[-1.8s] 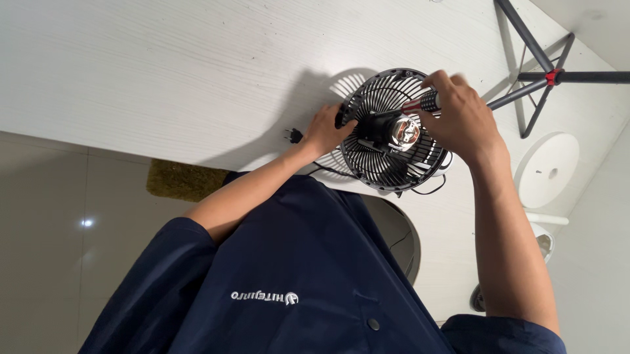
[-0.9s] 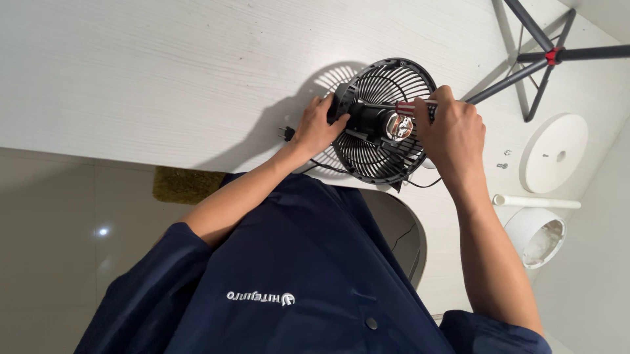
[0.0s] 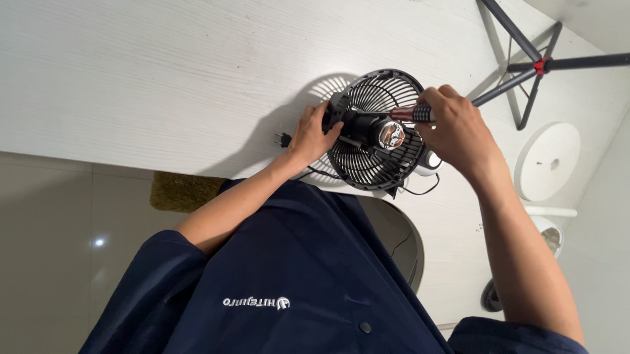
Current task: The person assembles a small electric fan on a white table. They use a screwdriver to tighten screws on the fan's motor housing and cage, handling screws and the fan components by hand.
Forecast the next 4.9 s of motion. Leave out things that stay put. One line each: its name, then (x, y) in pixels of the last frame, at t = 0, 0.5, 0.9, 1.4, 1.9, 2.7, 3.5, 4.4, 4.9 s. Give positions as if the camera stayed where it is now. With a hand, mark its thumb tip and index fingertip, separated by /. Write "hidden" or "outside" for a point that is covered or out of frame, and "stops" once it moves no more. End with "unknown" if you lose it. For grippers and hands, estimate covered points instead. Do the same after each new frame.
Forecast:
small fan assembly with black cage and motor: (379, 129) (378, 126) (377, 123) (376, 128) (375, 127) (374, 128) (405, 139) (398, 143) (397, 144)
screwdriver with stars-and-stripes handle: (397, 114) (394, 109) (392, 105) (391, 110) (394, 110) (393, 109) (504, 190) (422, 192) (423, 193)
left hand: (341, 125)/(326, 101) (336, 122)/(323, 98) (337, 121)/(325, 99) (336, 125)/(323, 101) (334, 125)/(321, 101) (333, 124)/(321, 102) (367, 148)/(381, 118) (379, 159)/(397, 124) (374, 163)/(394, 118)
right hand: (419, 124)/(424, 104) (404, 120)/(426, 101) (405, 110)/(424, 98) (397, 114)/(394, 103) (402, 122)/(422, 99) (394, 114)/(402, 97) (513, 228)/(505, 204) (407, 190)/(415, 191) (411, 191)/(417, 192)

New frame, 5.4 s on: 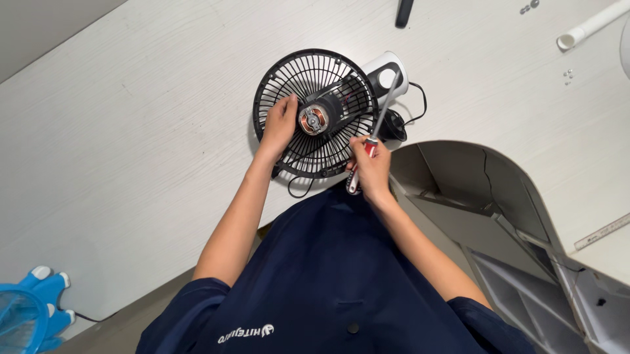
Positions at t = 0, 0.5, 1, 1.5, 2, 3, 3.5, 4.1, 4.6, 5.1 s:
screwdriver with stars-and-stripes handle: (372, 143) (355, 138) (357, 139) (357, 143) (355, 141) (360, 141) stops
left hand: (294, 98)/(299, 102) (304, 96)/(304, 95) (306, 94)/(307, 98) (307, 91)/(310, 93) (307, 94)/(308, 91) (308, 110)/(310, 100) (331, 141)/(308, 97) (327, 145)/(307, 98) (325, 147)/(305, 98) (326, 152)/(304, 98)
right hand: (354, 139)/(353, 144) (338, 133)/(339, 127) (339, 132)/(343, 130) (341, 134)/(342, 130) (341, 132)/(338, 131) (345, 132)/(345, 130) (344, 132)/(347, 129) (345, 136)/(350, 128) (342, 142)/(355, 130) (340, 138)/(348, 131)

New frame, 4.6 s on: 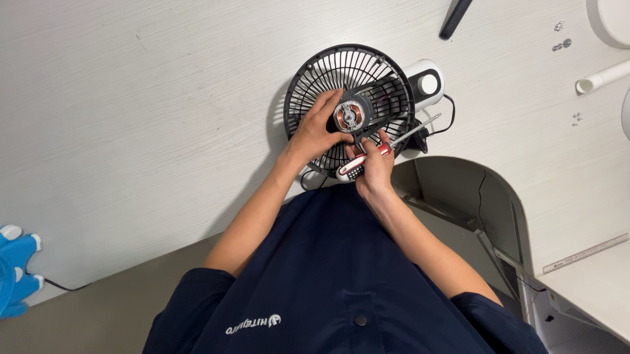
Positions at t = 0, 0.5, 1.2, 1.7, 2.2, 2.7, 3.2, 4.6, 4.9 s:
small fan assembly with black cage and motor: (352, 109) (351, 109) (349, 109) (344, 106) (341, 111) (363, 115) (372, 114) stops
screwdriver with stars-and-stripes handle: (386, 148) (382, 146) (381, 157) (376, 156) (384, 160) (454, 150) (511, 156) (588, 165) (597, 158)
left hand: (350, 143)/(341, 89) (349, 148)/(340, 88) (349, 141)/(339, 89) (349, 136)/(332, 83) (353, 137)/(343, 90) (384, 153)/(358, 93) (444, 155)/(444, 138) (569, 102)/(565, 99) (585, 82)/(581, 75)
right hand: (365, 141)/(378, 131) (363, 137)/(370, 130) (362, 151)/(357, 142) (361, 152)/(364, 135) (369, 158)/(369, 139) (441, 147)/(436, 137) (500, 157)/(491, 148) (581, 165)/(575, 159) (589, 160)/(582, 153)

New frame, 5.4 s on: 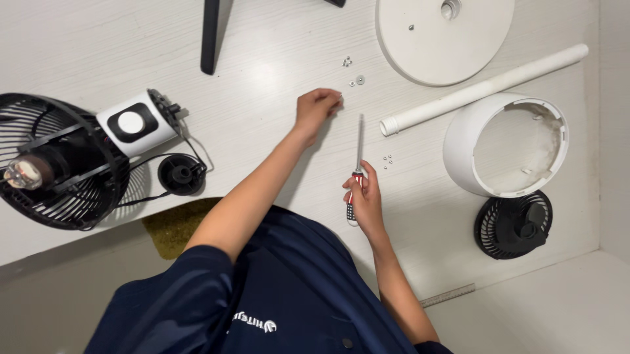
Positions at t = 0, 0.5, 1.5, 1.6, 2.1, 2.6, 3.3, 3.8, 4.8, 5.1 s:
screwdriver with stars-and-stripes handle: (357, 177) (287, 198) (140, 243) (138, 231) (82, 182) (94, 167) (78, 173) (82, 167) (100, 156) (99, 156)
small silver screw: (342, 99) (244, 143) (90, 235) (86, 227) outside (30, 132) (92, 103) (88, 98) (80, 92) (86, 92)
left hand: (337, 95)/(340, 96) (234, 143)/(241, 142) (84, 239)/(89, 231) (84, 232)/(88, 224) outside/(1, 172) (20, 135)/(33, 125) (86, 104)/(96, 101) (84, 100)/(91, 99) (78, 96)/(75, 95) (84, 98)/(84, 93)
right hand: (352, 179)/(358, 162) (283, 208)/(280, 182) (144, 252)/(129, 238) (141, 241)/(127, 226) (82, 191)/(71, 173) (89, 173)/(85, 151) (70, 177)/(75, 154) (75, 171)/(79, 147) (100, 174)/(107, 159) (97, 173)/(109, 158)

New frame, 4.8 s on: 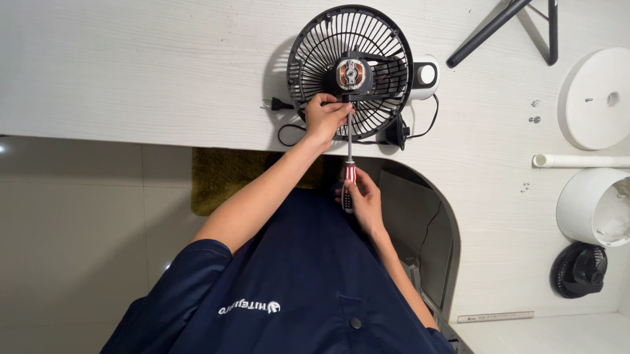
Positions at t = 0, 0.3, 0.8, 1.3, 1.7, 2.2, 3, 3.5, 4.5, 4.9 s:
screwdriver with stars-and-stripes handle: (350, 165) (352, 165) (354, 164) (351, 167) (357, 165) (359, 162) (358, 158) (357, 157) (369, 167) (368, 167)
left hand: (347, 105)/(335, 99) (349, 108)/(339, 101) (351, 106)/(341, 100) (351, 106)/(343, 100) (352, 108)/(344, 101) (350, 105)/(343, 100) (344, 86)/(334, 89) (343, 85)/(322, 67) (350, 98)/(340, 54) (352, 107)/(340, 57)
right hand: (347, 181)/(348, 168) (346, 180)/(352, 169) (356, 180)/(356, 170) (357, 182)/(355, 172) (354, 189)/(358, 179) (358, 185)/(365, 177) (370, 180)/(357, 180) (370, 179)/(357, 178) (368, 191)/(380, 181) (373, 186)/(375, 180)

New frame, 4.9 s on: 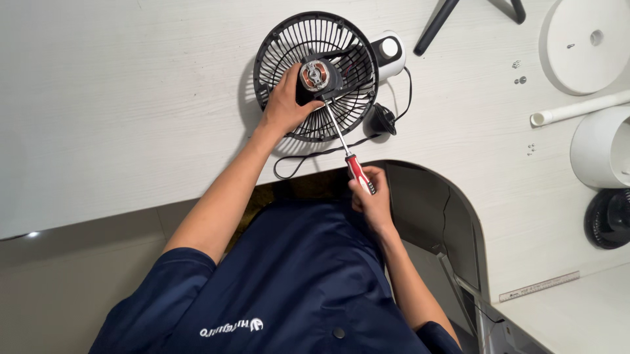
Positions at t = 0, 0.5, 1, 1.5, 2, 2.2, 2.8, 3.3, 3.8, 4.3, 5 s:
small fan assembly with black cage and motor: (319, 76) (317, 74) (309, 76) (310, 77) (308, 75) (310, 76) (309, 76) (309, 74) (307, 71) (307, 69) (338, 67)
screwdriver with stars-and-stripes handle: (351, 158) (353, 156) (346, 156) (350, 154) (347, 154) (347, 155) (349, 153) (348, 151) (345, 151) (343, 150) (438, 156)
left hand: (323, 105)/(296, 61) (323, 103)/(294, 61) (320, 105)/(287, 63) (320, 104)/(287, 64) (320, 102)/(284, 62) (321, 103)/(285, 63) (321, 102)/(285, 62) (318, 102)/(283, 61) (314, 102)/(280, 60) (305, 99)/(276, 56) (319, 105)/(295, 68)
right hand: (361, 175)/(362, 169) (357, 175)/(358, 169) (359, 174)/(352, 170) (359, 173)/(355, 167) (355, 172)/(359, 161) (358, 170)/(354, 168) (359, 167)/(349, 167) (350, 166)/(355, 150) (357, 159)/(343, 161) (343, 162)/(345, 148) (439, 162)/(433, 154)

